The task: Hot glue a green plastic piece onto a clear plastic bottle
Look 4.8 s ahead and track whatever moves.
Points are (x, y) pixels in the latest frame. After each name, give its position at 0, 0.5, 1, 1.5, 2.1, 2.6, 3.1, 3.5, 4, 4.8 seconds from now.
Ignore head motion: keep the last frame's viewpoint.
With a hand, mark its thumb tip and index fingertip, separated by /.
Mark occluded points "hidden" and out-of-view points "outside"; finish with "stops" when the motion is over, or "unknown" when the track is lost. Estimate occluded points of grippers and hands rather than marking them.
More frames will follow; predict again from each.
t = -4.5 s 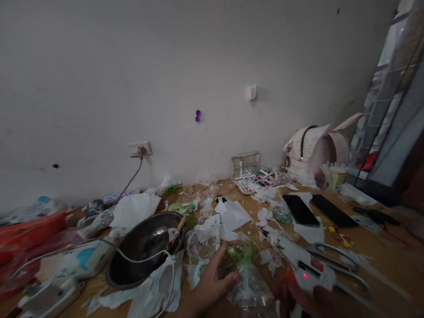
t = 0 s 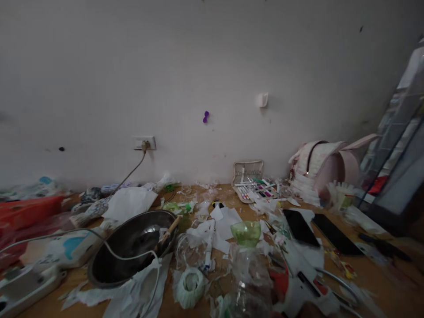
clear plastic bottle with green top: (250, 274) (250, 274) (250, 274) (236, 248) (218, 235) stops
white and red hot glue gun: hidden hidden hidden (288, 246) (266, 235) (261, 235) stops

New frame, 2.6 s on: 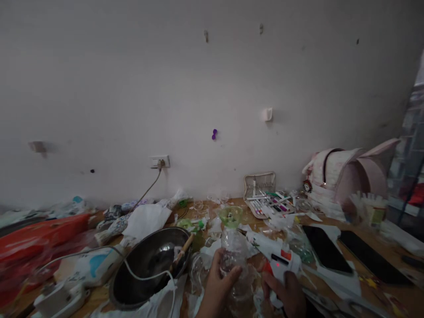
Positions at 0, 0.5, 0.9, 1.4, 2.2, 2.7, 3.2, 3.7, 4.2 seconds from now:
left hand: (238, 262)/(227, 250) (237, 264)/(226, 250) (236, 264)/(226, 251) (236, 262)/(227, 250) (233, 260)/(222, 252) (235, 262)/(218, 252) (228, 257)/(217, 253) (232, 261)/(218, 252) (227, 260)/(218, 253)
right hand: (261, 265)/(259, 275) (260, 261)/(269, 290) (261, 263)/(263, 284) (260, 264)/(265, 291) unknown

